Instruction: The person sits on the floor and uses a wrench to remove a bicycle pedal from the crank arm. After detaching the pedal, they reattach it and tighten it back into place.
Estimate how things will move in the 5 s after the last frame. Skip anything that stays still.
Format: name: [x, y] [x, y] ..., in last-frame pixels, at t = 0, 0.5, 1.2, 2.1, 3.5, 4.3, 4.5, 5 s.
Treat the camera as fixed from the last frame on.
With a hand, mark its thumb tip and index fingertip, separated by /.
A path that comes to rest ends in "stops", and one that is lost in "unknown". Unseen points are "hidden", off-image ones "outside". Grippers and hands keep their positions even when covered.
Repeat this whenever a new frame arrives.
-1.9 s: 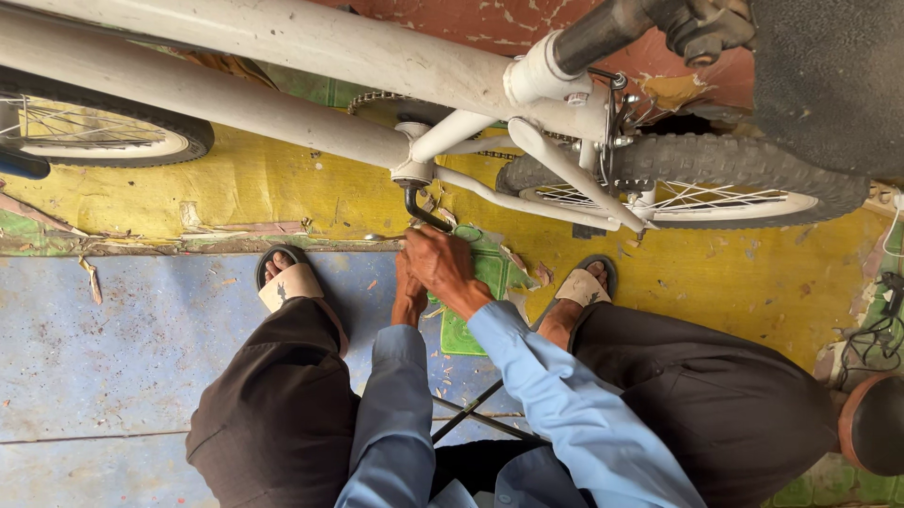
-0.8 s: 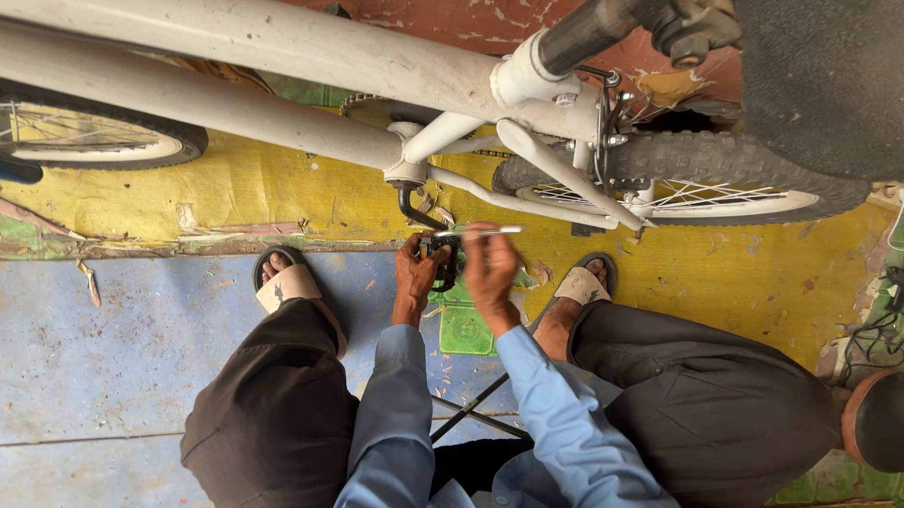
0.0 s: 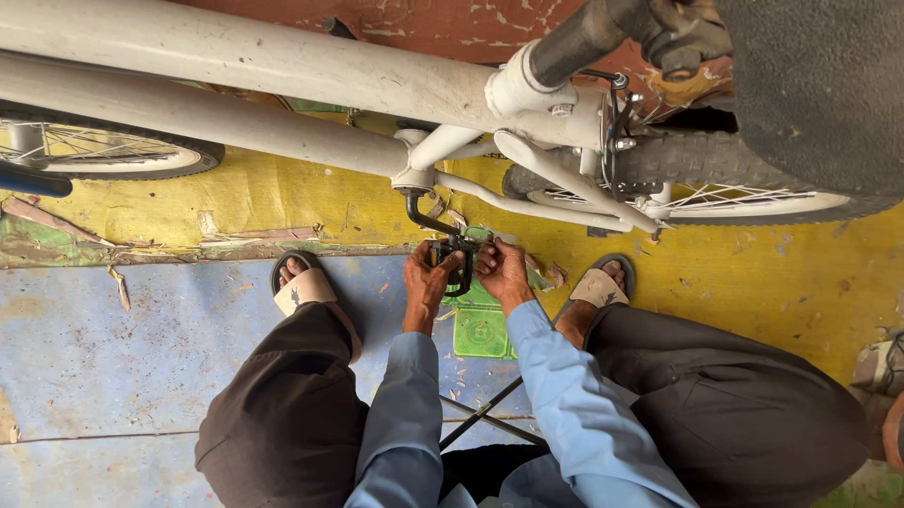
silver wrench: [483, 244] [477, 245] [497, 240] [511, 238] [425, 238] [413, 236] [469, 212] [495, 261]
left hand: [459, 254]/[450, 250] [459, 252]/[449, 250] [447, 254]/[427, 233] [440, 248]/[437, 246] [439, 257]/[433, 262] [441, 245]/[443, 250] [446, 249]/[445, 246] [442, 225]/[430, 206]
right hand: [497, 236]/[491, 239] [482, 238]/[473, 241] [503, 238]/[492, 241] [512, 229]/[504, 234] [415, 259]/[422, 250] [410, 249]/[416, 248] [459, 229]/[463, 232] [492, 265]/[499, 269]

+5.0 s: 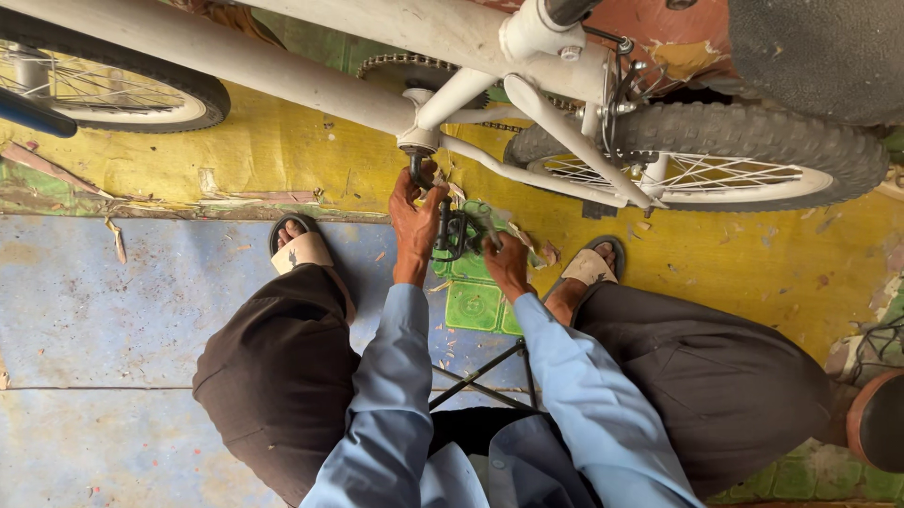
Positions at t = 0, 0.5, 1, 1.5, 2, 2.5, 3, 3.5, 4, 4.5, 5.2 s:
white bicycle: [452, 95] [452, 95] [452, 95] [452, 95] [451, 82] [465, 97] [471, 84] [500, 62] [478, 125] [462, 166] [463, 233]
silver wrench: [489, 234] [461, 235] [464, 241] [476, 246] [483, 235] [527, 256] [728, 278] [762, 275] [736, 271] [722, 300] [792, 386]
black pedal with orange reflector: [476, 234] [476, 234] [476, 234] [476, 246] [482, 243] [527, 264] [769, 246] [884, 224] [879, 228] [866, 266] [825, 338]
left hand: [442, 187]/[431, 168] [441, 171]/[435, 168] [427, 162]/[410, 162] [412, 131]/[399, 124] outside outside/[299, 11] [309, 24]/[320, 12] outside outside/[279, 29] [248, 42]/[267, 54] [276, 182]/[306, 206]
right hand: [485, 237]/[492, 242] [461, 246]/[467, 233] [463, 252]/[473, 247] [469, 253]/[481, 250] [475, 250]/[484, 253] [521, 272]/[515, 278] [731, 257]/[721, 248] [832, 238]/[807, 218] [801, 242]/[787, 221] [796, 275]/[802, 258] [801, 365]/[794, 342]

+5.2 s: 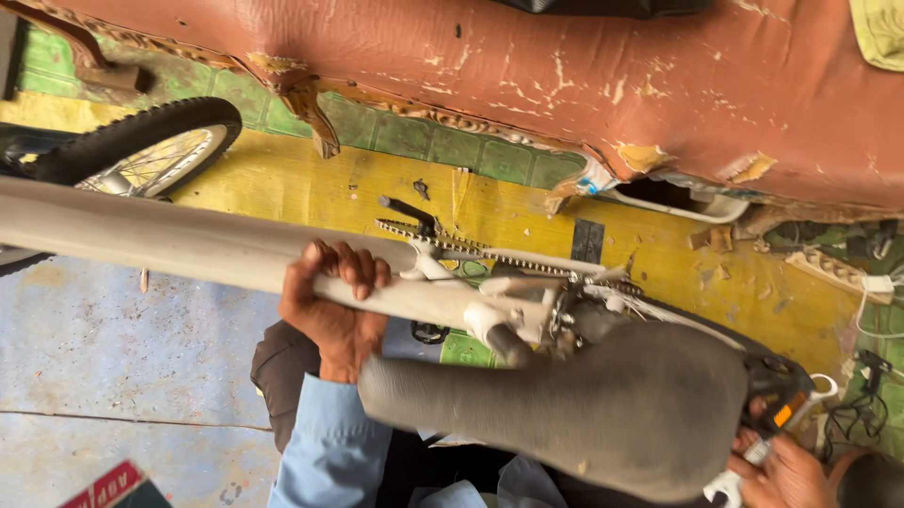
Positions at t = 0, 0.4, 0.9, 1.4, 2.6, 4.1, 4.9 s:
white bicycle: [449, 294] [436, 281] stops
silver wrench: [763, 446] [796, 436] [548, 177] [464, 159] [444, 172] [482, 159] [442, 192]
black pedal with orange reflector: [774, 395] [809, 367] [513, 167] [424, 135] [405, 152] [389, 147] [400, 151]
left hand: [306, 250]/[327, 269] [281, 270]/[316, 277] [339, 285]/[362, 262] [382, 169]/[397, 181] [374, 185]/[400, 186] [379, 171]/[374, 172] [392, 167]/[378, 182]
right hand: [769, 425]/[762, 402] [807, 382]/[791, 381] [516, 186]/[499, 184] [434, 154]/[429, 153] [421, 171]/[413, 167] [451, 168]/[458, 168] [417, 209]/[410, 192]

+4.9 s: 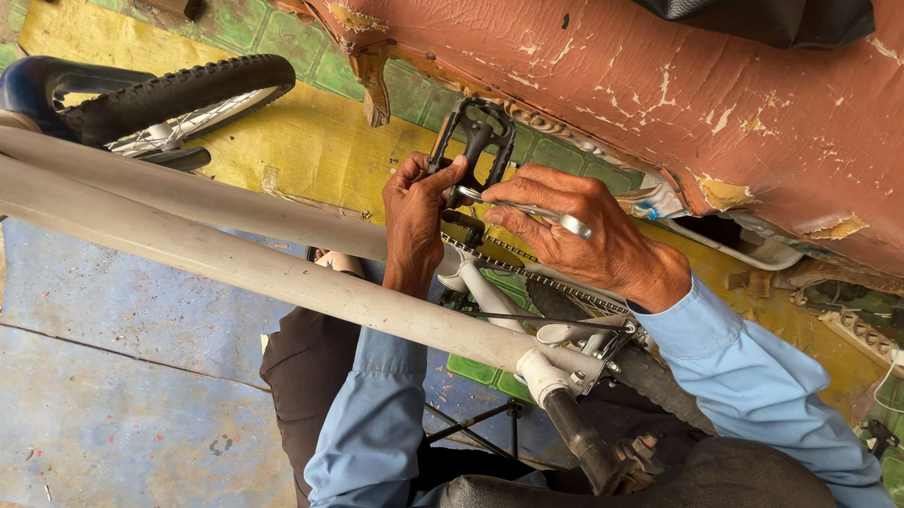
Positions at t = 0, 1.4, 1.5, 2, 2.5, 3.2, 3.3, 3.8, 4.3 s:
silver wrench: [525, 209] [511, 215] [505, 213] [502, 232] [519, 249] [511, 226] [515, 223] [519, 225] [502, 217]
right hand: [493, 220]/[489, 199] [479, 227]/[470, 207] [473, 229]/[466, 207] [472, 235]/[465, 213] [493, 244]/[483, 227] [482, 233]/[477, 219] [483, 228]/[479, 210] [483, 232]/[476, 211] [487, 224]/[484, 211]

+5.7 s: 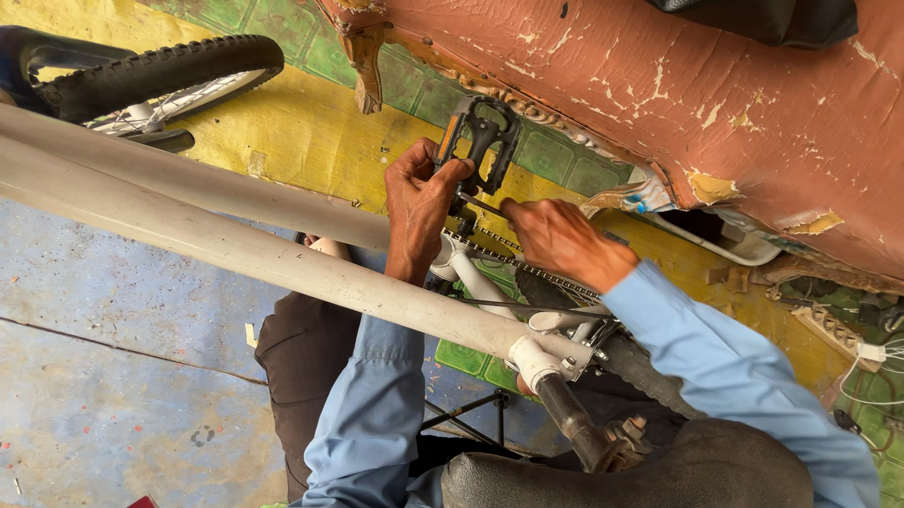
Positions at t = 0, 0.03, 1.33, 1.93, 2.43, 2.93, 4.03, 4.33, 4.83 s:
silver wrench: [501, 213] [500, 212] [542, 225] [525, 230] [516, 229] [499, 225] outside outside [648, 234]
black pedal with orange reflector: [479, 143] [479, 142] [484, 141] [484, 147] [480, 146] [479, 159] [484, 177] [476, 166] [497, 179]
left hand: [465, 161]/[447, 173] [466, 160]/[448, 173] [467, 162]/[453, 174] [467, 161]/[452, 173] [461, 162]/[454, 174] [463, 170]/[452, 182] [463, 186]/[450, 195] [457, 182]/[441, 197] [477, 195]/[466, 202]
right hand: [521, 222]/[515, 220] [515, 221]/[511, 219] [560, 238]/[563, 241] [547, 235]/[535, 257] [539, 241]/[530, 253] [509, 232]/[503, 232] [660, 401]/[637, 403] [614, 378]/[604, 379] [614, 271]/[633, 216]

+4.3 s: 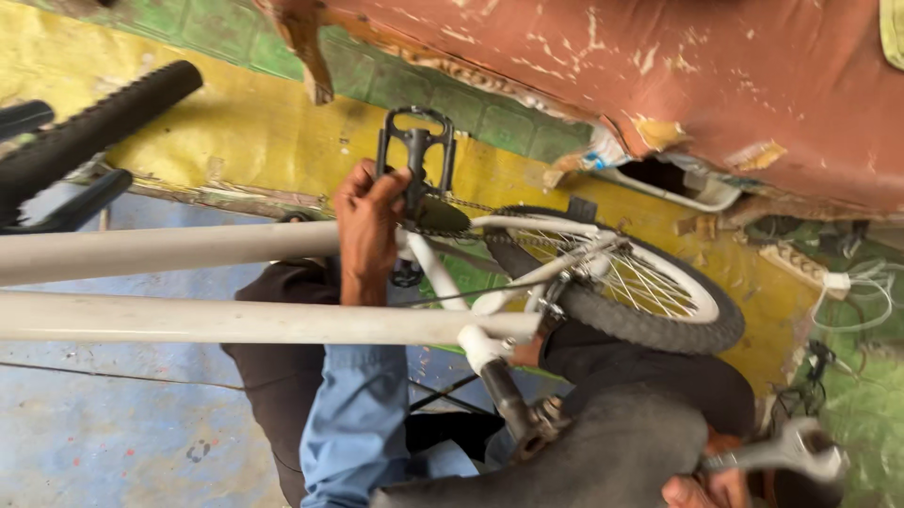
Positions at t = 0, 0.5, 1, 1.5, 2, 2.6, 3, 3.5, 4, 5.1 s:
silver wrench: [749, 457] [598, 195] [466, 93] [447, 98] [438, 104] [424, 96] [409, 101] [417, 113] [422, 97] [410, 100]
black pedal with orange reflector: [417, 152] [440, 162] [436, 165] [431, 164] [432, 163] [430, 170] stops
left hand: [401, 172]/[387, 190] [424, 182]/[414, 191] [378, 194]/[401, 195] [411, 212]/[435, 216] [414, 212]/[420, 215] [410, 211]/[424, 215] [409, 215]/[427, 216] [410, 214]/[429, 216] [390, 214]/[408, 211] [424, 220]/[412, 219]
right hand: [595, 340]/[586, 342] [571, 236]/[583, 179] [442, 139]/[443, 141] [431, 141]/[441, 148] [428, 147]/[462, 154] [420, 145]/[435, 120] [410, 141]/[420, 123] [427, 154]/[413, 127] [426, 152]/[433, 119] [408, 129]/[472, 128]

